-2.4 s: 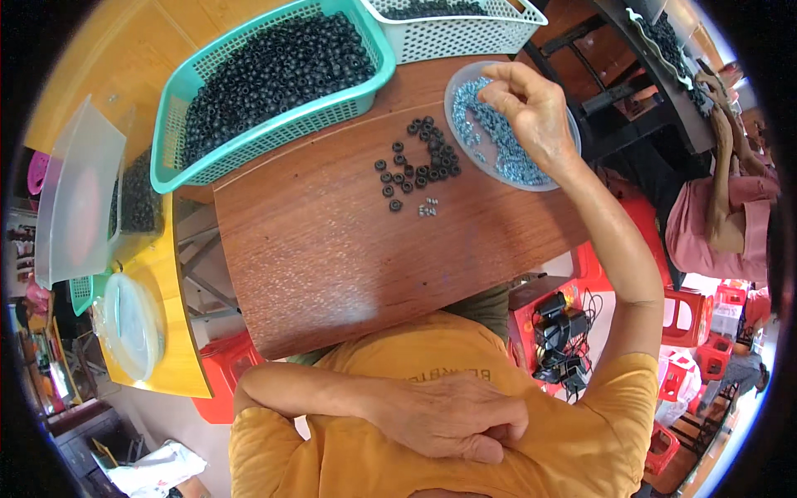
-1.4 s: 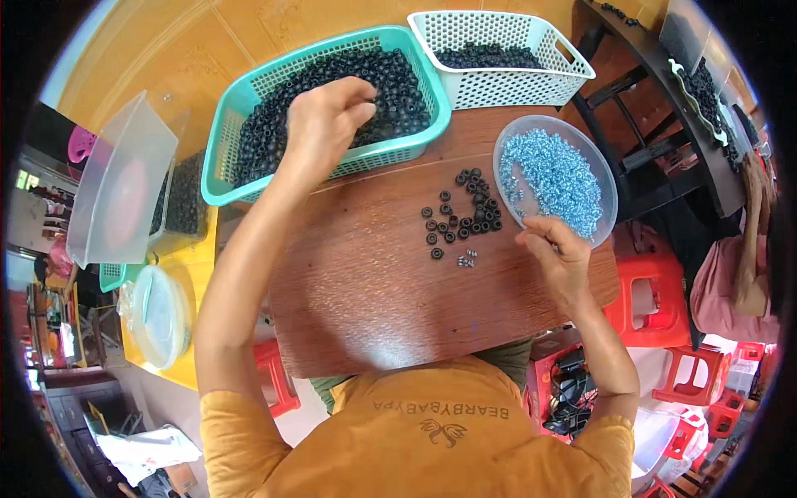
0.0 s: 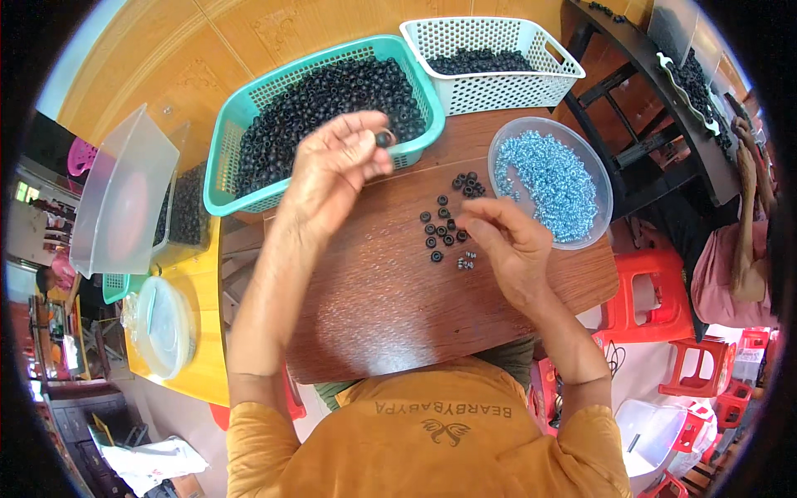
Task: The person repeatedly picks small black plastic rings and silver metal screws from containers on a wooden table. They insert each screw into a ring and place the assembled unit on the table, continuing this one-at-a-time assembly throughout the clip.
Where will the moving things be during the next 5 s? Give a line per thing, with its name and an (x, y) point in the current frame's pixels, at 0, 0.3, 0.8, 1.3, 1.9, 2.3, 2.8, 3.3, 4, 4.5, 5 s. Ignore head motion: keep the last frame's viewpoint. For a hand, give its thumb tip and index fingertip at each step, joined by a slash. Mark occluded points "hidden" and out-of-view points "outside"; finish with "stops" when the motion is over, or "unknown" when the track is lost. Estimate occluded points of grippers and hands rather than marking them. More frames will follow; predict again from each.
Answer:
black plastic ring: (384, 138) (433, 215) (442, 271) (452, 294) (448, 298) (446, 296) (447, 295) (445, 298) (448, 299) (449, 300) hidden
left hand: (374, 134)/(382, 120) (420, 208)/(425, 193) (437, 267)/(435, 254) (446, 295)/(442, 281) (444, 302)/(443, 291) (442, 297)/(441, 289) (442, 296)/(442, 288) (442, 300)/(440, 292) stops
right hand: (470, 227)/(469, 209) (449, 224)/(448, 200) (455, 278)/(452, 263) (459, 300)/(464, 288) (489, 243)/(482, 228) (493, 246)/(491, 234) (487, 243)/(487, 236) (495, 247)/(494, 236) (538, 191)/(534, 183) (550, 200)/(540, 188) (552, 206)/(544, 194)

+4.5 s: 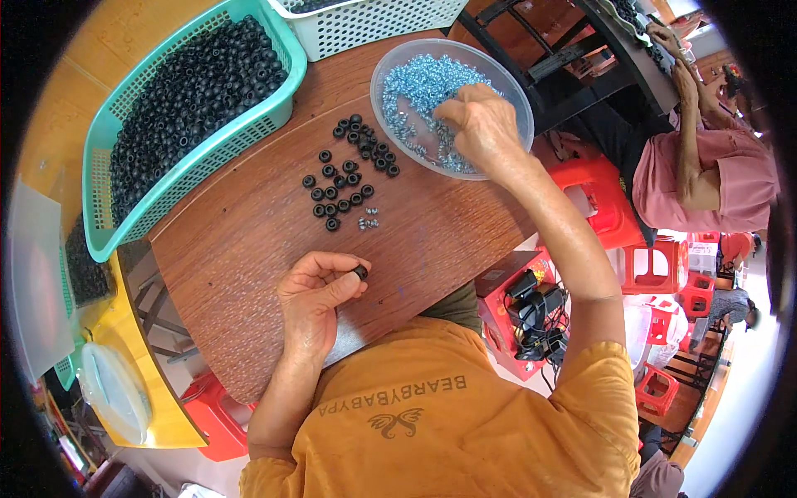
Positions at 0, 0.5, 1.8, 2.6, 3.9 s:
black plastic ring: (360, 271) hidden (358, 267) (352, 249) (357, 261)
right hand: (456, 127)/(442, 116) (460, 133)/(448, 122) (435, 114)/(445, 112) (373, 248)/(375, 242) (366, 258)/(385, 276)

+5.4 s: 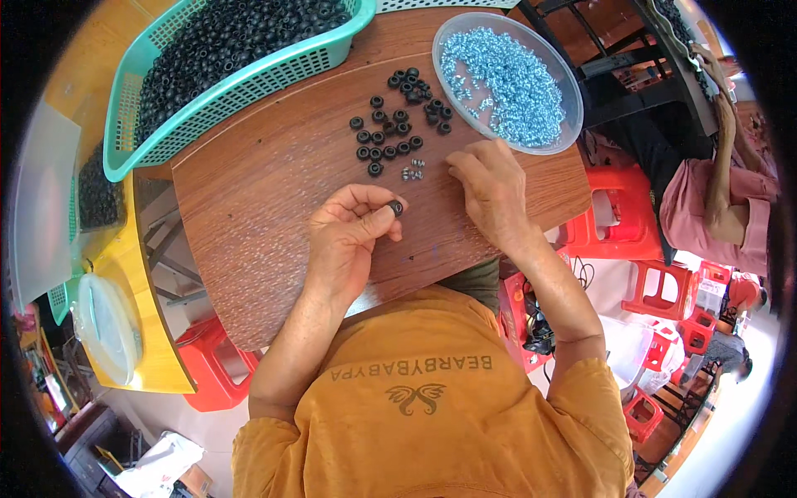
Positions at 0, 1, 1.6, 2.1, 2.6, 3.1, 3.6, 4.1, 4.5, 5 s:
black plastic ring: (395, 208) (402, 205) (406, 210) (410, 216) (413, 221) (412, 219) (403, 191) (409, 195) (410, 206) (411, 215)
small silver screw: hidden (413, 204) (415, 212) hidden hidden hidden (410, 184) hidden hidden hidden
left hand: (387, 210)/(387, 200) (394, 208)/(390, 194) (401, 215)/(394, 199) (406, 224)/(398, 209) (411, 230)/(398, 221) (410, 227)/(398, 216) (390, 191)/(386, 182) (399, 193)/(397, 185) (402, 205)/(397, 200) (397, 211)/(395, 207)
right hand: (468, 175)/(457, 164) (426, 210)/(421, 195) (425, 220)/(422, 207) (423, 220)/(423, 204) (419, 220)/(416, 205) (414, 216)/(414, 206) (423, 195)/(424, 184) (423, 198)/(425, 186) (422, 206)/(425, 199) (421, 210)/(424, 204)

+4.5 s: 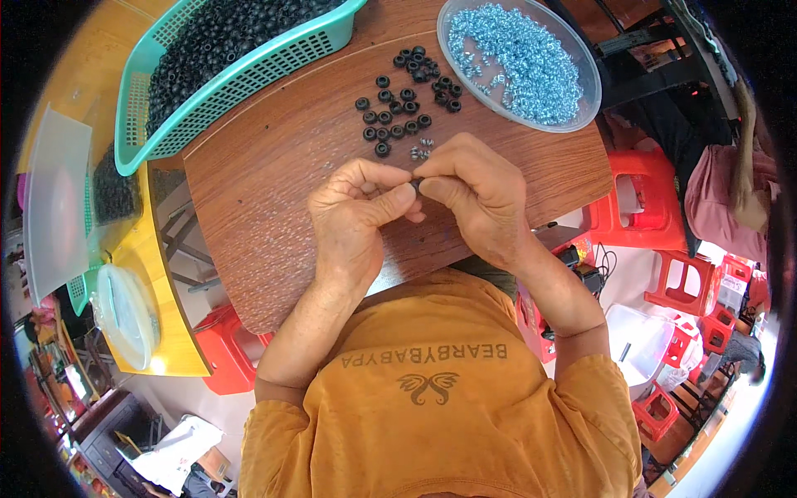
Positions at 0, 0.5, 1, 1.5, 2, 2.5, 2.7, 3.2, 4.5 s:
black plastic ring: (416, 186) (417, 195) (417, 179) (424, 194) (424, 190) (423, 157) outside hidden hidden
left hand: (408, 185)/(403, 179) (402, 191)/(400, 186) (404, 177)/(396, 161) (417, 197)/(399, 161) (413, 193)/(397, 156) (409, 185)/(398, 159) (357, 167)/(344, 139) (336, 166)/(326, 142) (396, 57)/(392, 45)
right hand: (429, 185)/(431, 178) (428, 189)/(430, 183) (421, 201)/(429, 164) (424, 205)/(432, 177) (425, 200)/(434, 176) (439, 169)/(435, 145) (450, 3)/outside outside (431, 218)/(418, 194)

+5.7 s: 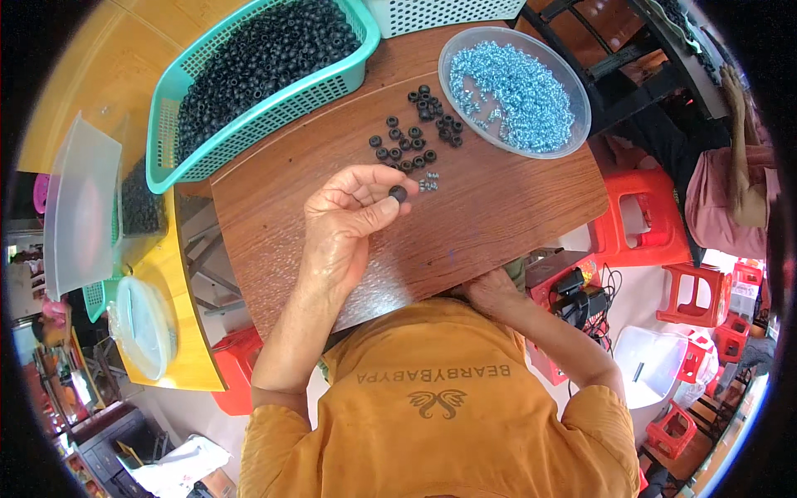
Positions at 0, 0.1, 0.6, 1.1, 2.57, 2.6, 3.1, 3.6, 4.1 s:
black plastic ring: (397, 194) (404, 202) (428, 234) (430, 221) (415, 228) stops
left hand: (402, 201)/(397, 177) (409, 211)/(401, 186) (435, 248)/(416, 182) (422, 231)/(419, 213) (410, 232)/(406, 217) stops
right hand: (460, 286)/(453, 265) (470, 295)/(466, 275) (457, 257)/(445, 238) (443, 242)/(442, 225) (526, 113)/(519, 106) (522, 110)/(517, 105) (509, 102)/(506, 94) (513, 90)/(508, 84) (499, 110)/(489, 99)

